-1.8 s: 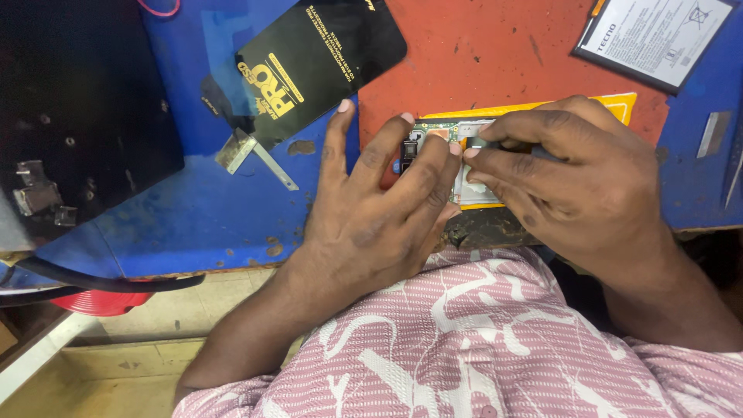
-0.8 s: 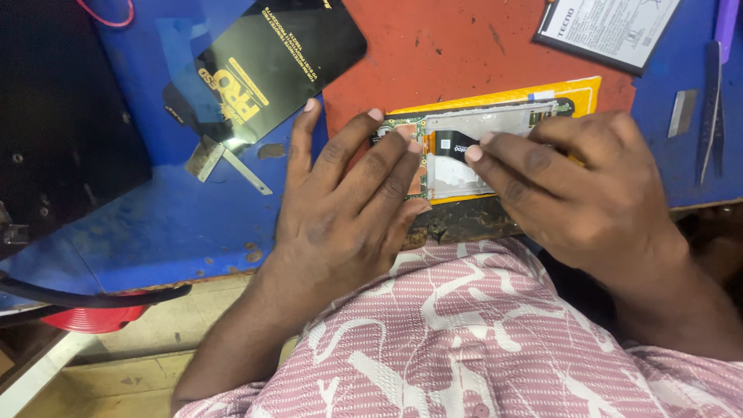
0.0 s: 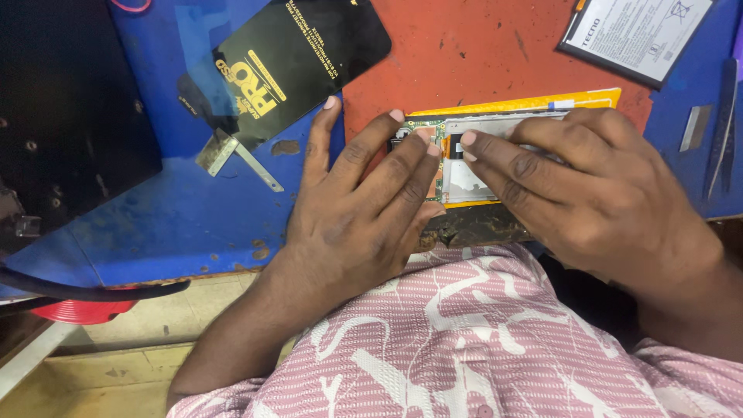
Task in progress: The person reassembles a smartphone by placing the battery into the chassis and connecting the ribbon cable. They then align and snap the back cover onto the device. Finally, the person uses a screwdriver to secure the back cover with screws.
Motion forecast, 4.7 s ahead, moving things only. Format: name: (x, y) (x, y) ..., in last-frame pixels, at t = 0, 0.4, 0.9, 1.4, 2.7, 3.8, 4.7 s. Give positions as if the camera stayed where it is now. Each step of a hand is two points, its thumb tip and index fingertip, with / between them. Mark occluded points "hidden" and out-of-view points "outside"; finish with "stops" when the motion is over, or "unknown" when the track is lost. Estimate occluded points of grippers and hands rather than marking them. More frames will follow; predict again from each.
left hand: (434, 212)/(431, 153) (434, 212)/(434, 152) (434, 210)/(440, 151) (437, 215)/(443, 152) (434, 206)/(441, 138) (437, 218)/(442, 151) (388, 188)/(422, 172)
right hand: (506, 191)/(480, 160) (505, 192)/(469, 154) (493, 177)/(465, 149) (519, 171)/(479, 159) (504, 210)/(523, 150) (626, 138)/(666, 87) (628, 69)/(705, 53)

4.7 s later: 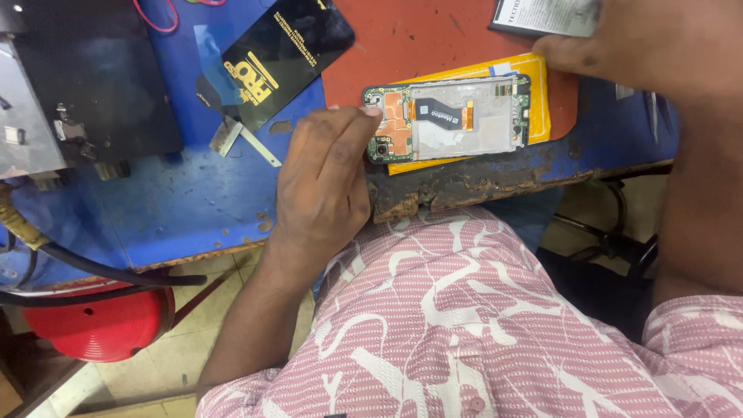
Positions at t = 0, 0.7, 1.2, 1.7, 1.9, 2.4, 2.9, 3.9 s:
Tecno phone battery: (546, 15) (460, 117) (470, 110) (548, 82) (597, 78) (448, 119) (441, 116) (450, 113)
left hand: (355, 145)/(373, 111) (429, 123)/(432, 113) (461, 149)/(435, 89) (447, 237)/(456, 209) (348, 204)/(379, 186) (395, 171)/(377, 79) (401, 170)/(383, 75) (412, 162)/(418, 101)
right hand: (540, 48)/(594, 28) (471, 134)/(462, 96) (489, 126)/(489, 87) (639, 48)/(573, 18) (629, 107)/(596, 16) (458, 164)/(431, 128) (452, 173)/(425, 130) (465, 159)/(448, 137)

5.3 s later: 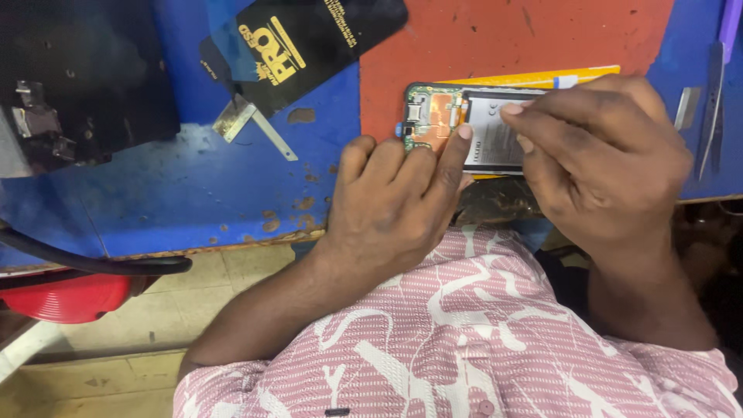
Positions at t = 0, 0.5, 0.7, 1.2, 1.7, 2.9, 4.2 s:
left hand: (462, 181)/(463, 129) (450, 176)/(466, 128) (449, 179)/(467, 131) (451, 176)/(470, 136) (463, 183)/(464, 128) (456, 173)/(484, 110) (434, 192)/(476, 156)
right hand: (524, 128)/(517, 118) (490, 123)/(471, 101) (480, 130)/(469, 106) (550, 109)/(520, 96) (514, 156)/(524, 114) (511, 182)/(515, 148) (531, 171)/(539, 140)

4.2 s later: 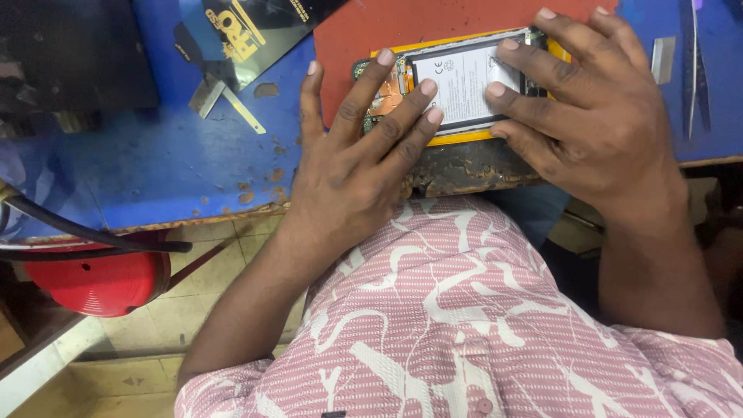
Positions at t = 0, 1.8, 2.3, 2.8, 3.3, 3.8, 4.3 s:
left hand: (405, 159)/(437, 115) (340, 15)/outside outside outside outside outside outside
right hand: (494, 130)/(497, 96) (509, 141)/(546, 59) (496, 106)/(518, 49) (499, 105)/(514, 57) outside outside outside

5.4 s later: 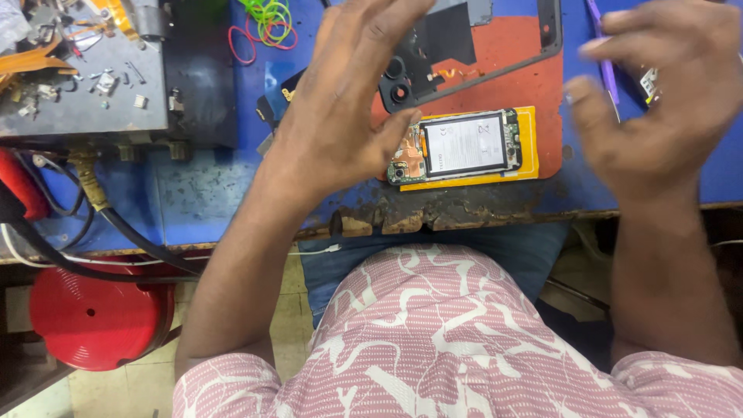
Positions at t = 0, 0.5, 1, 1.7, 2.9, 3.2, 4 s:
phone rear frame with camera lenses: (467, 42) (476, 72) (463, 119) (452, 130) (445, 131) stops
left hand: (412, 114)/(412, 10) (423, 142)/(443, 38) (399, 164)/(433, 69) (388, 203)/(387, 176) (400, 211)/(404, 168) (403, 211)/(406, 171) (404, 206)/(409, 169)
right hand: (585, 87)/(599, 60) (474, 132)/(461, 108) (484, 169)/(456, 144) (472, 176)/(449, 157) (475, 178)/(455, 150) (470, 179)/(451, 150) (469, 178)/(448, 151)

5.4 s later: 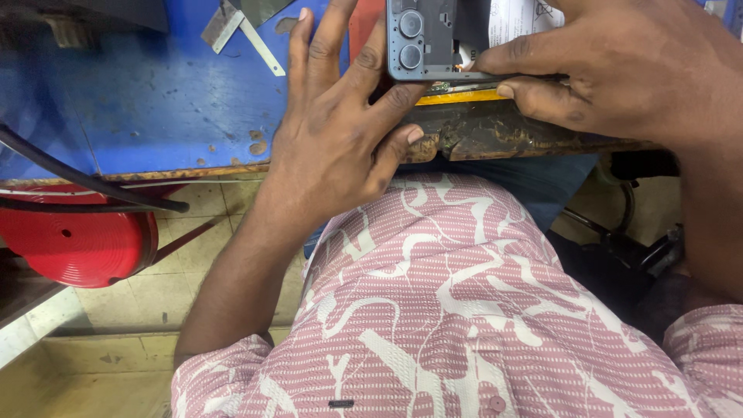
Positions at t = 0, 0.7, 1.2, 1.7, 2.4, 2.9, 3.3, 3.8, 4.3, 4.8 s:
phone rear frame with camera lenses: (481, 31) (480, 34) (482, 32) (480, 34) (479, 38) (485, 28) (481, 28) (488, 38) (490, 46) (493, 52)
left hand: (417, 131)/(420, 86) (421, 135)/(429, 85) (415, 130)/(423, 84) (415, 137)/(422, 89) (421, 127)/(440, 77) (411, 123)/(427, 75) (423, 127)/(443, 74) (367, 104)/(375, 72) (413, 114)/(409, 22) (411, 115)/(413, 44)
right hand: (511, 100)/(492, 62) (513, 101)/(489, 60) (510, 102)/(489, 62) (510, 103)/(489, 60) (507, 102)/(485, 62) (511, 92)/(492, 51) (515, 89)/(495, 41) (519, 104)/(485, 49) (524, 108)/(482, 54) (524, 118)/(476, 92)

